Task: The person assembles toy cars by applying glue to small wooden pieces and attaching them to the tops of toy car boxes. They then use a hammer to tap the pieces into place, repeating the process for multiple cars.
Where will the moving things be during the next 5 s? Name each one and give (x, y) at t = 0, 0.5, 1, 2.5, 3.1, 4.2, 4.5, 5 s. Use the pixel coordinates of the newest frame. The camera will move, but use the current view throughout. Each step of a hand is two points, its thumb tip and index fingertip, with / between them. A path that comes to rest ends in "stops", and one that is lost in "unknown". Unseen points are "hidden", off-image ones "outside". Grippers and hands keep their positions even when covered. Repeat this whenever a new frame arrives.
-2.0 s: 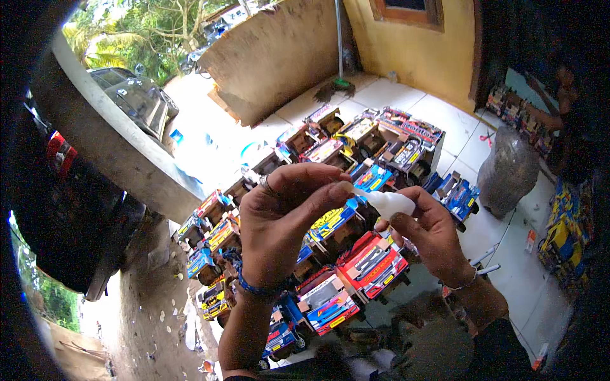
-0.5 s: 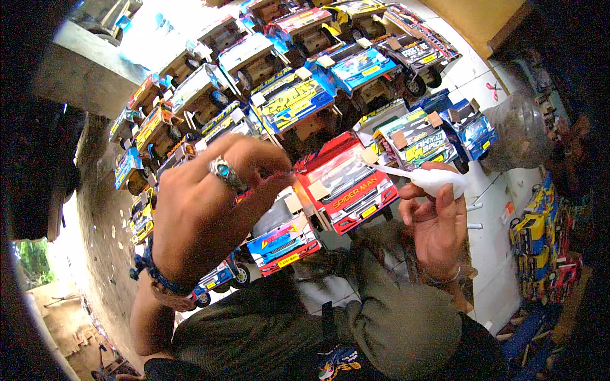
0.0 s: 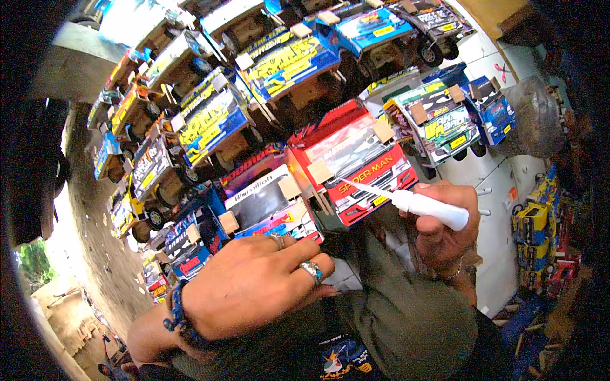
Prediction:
white glue bottle: (429, 209) (410, 207) (405, 205) (418, 205) (414, 204) (443, 187) (443, 184) (443, 182)
left hand: (325, 293)/(316, 269) (308, 298)/(321, 277) (304, 296)/(321, 274) (307, 299)/(317, 273) (311, 302)/(317, 273) stops
right hand: (407, 226)/(429, 187) (376, 220)/(411, 184) (372, 213)/(405, 181) (390, 205)/(417, 180) (391, 206)/(411, 180) (417, 181)/(440, 170) (416, 177)/(439, 166) (413, 173)/(436, 168)

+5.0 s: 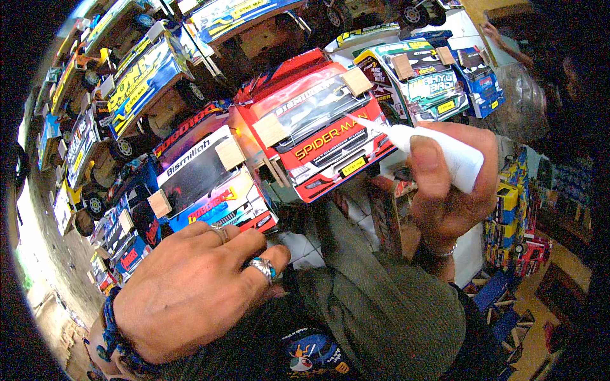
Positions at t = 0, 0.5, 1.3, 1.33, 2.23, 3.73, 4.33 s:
white glue bottle: (438, 151) (459, 144) (458, 127) (458, 127) (458, 128) (477, 128) (466, 115)
right hand: (399, 136)/(429, 132) (437, 126)/(446, 118) (444, 105)/(449, 106) (444, 104)/(449, 105) (434, 106)/(442, 106) (464, 100)/(462, 118) (458, 85)/(451, 96)

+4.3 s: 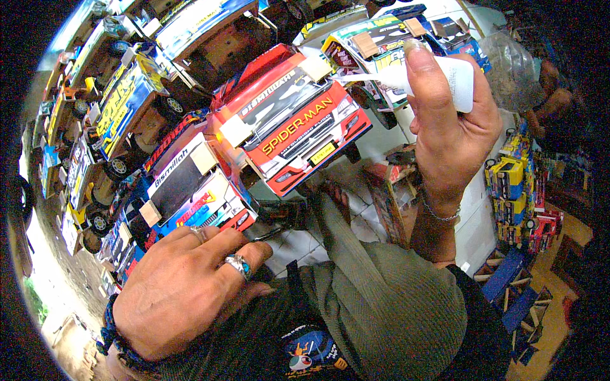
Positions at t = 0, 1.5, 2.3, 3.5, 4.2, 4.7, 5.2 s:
white glue bottle: (436, 81) (433, 74) (433, 77) (464, 238) (438, 238) (448, 244) (425, 243)
red Spider-Man toy truck: (283, 117) (283, 117) (283, 117) (283, 117) (283, 117) (304, 148) (353, 240)
left hand: (263, 290)/(262, 256) (261, 291)/(258, 255) (262, 289)/(258, 253) (257, 132)/(256, 70) (284, 161)/(263, 24) (285, 208)/(287, 81) (322, 323)/(373, 213)
right hand: (418, 49)/(417, 64) (408, 44)/(411, 66) (400, 50)/(405, 68) (458, 240)/(463, 237) (429, 235)/(448, 227) (443, 245)/(445, 242) (421, 244)/(429, 242)

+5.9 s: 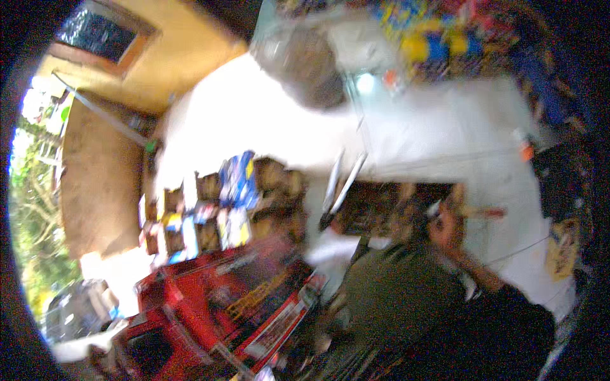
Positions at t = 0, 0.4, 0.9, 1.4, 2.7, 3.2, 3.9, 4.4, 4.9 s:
white glue bottle: (434, 210) (429, 214) (426, 216) (425, 220) outside (440, 36) (407, 82) (401, 118) (384, 189)
red Spider-Man toy truck: (229, 307) (150, 206) (148, 63) (168, 34) outside (387, 53) (386, 106) (382, 100) (382, 100)
left hand: (262, 331)/(212, 305) (229, 259)/(171, 223) (119, 96)/(66, 85) (156, 50)/(115, 37) outside (219, 16)/(201, 6) (256, 291)/(219, 239) (234, 337)/(224, 310) (291, 346)/(267, 314)
right hand: (431, 223)/(438, 203) (425, 224)/(429, 209) (420, 232)/(428, 215) (418, 236)/(427, 217) outside (424, 41)/(430, 38) (398, 88)/(410, 85) (415, 60)/(413, 60) (402, 177)/(400, 167)

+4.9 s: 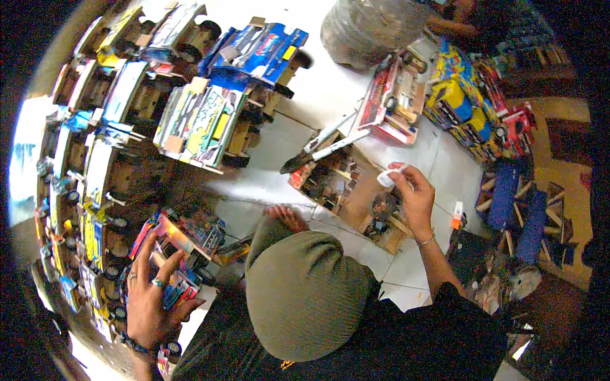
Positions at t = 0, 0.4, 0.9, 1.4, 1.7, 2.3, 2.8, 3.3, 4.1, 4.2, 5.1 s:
white glue bottle: (389, 176) (393, 205) stops
left hand: (197, 305)/(178, 253) (187, 290)/(160, 245) (189, 295)/(150, 243) (144, 292)/(86, 247) (161, 295)/(119, 249) (181, 296)/(134, 242) (123, 287)/(110, 257) (134, 295)/(130, 277) (173, 305)/(165, 281) (176, 303)/(168, 278) (85, 360)/(76, 329)
right hand: (394, 174)/(395, 164) (393, 207)/(401, 197) (387, 206)/(397, 192) (385, 203)/(401, 185) (383, 206)/(403, 184) (367, 259)/(367, 246) (354, 261)/(356, 261) (386, 211)/(391, 201) (396, 196)/(398, 191) (401, 199)/(405, 195) (106, 361)/(65, 314)

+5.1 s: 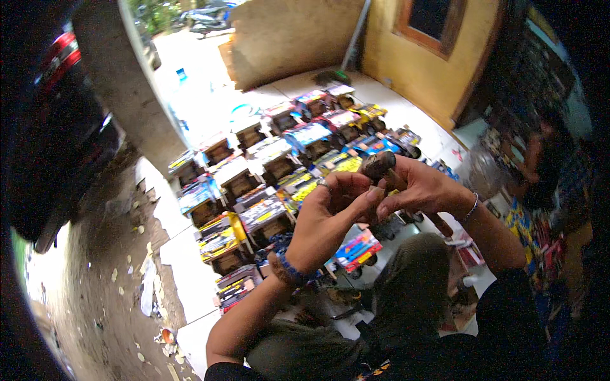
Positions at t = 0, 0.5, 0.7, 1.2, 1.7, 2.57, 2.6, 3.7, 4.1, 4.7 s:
wooden-handled hammer: (408, 193) (436, 152) (439, 167) (387, 111) (350, 113) (332, 122) (332, 123) (321, 125) stops
left hand: (372, 193)/(369, 186) (249, 164)/(247, 157) (200, 144)/(196, 142) (281, 128)/(279, 130) (289, 135)/(286, 138) stops
right hand: (380, 210)/(362, 176) (430, 113)/(419, 113) (441, 142)/(433, 136) (401, 135)/(393, 130) (362, 132)/(355, 133) (344, 137)/(341, 138) (344, 137)/(341, 138) (338, 133)/(324, 121) stops

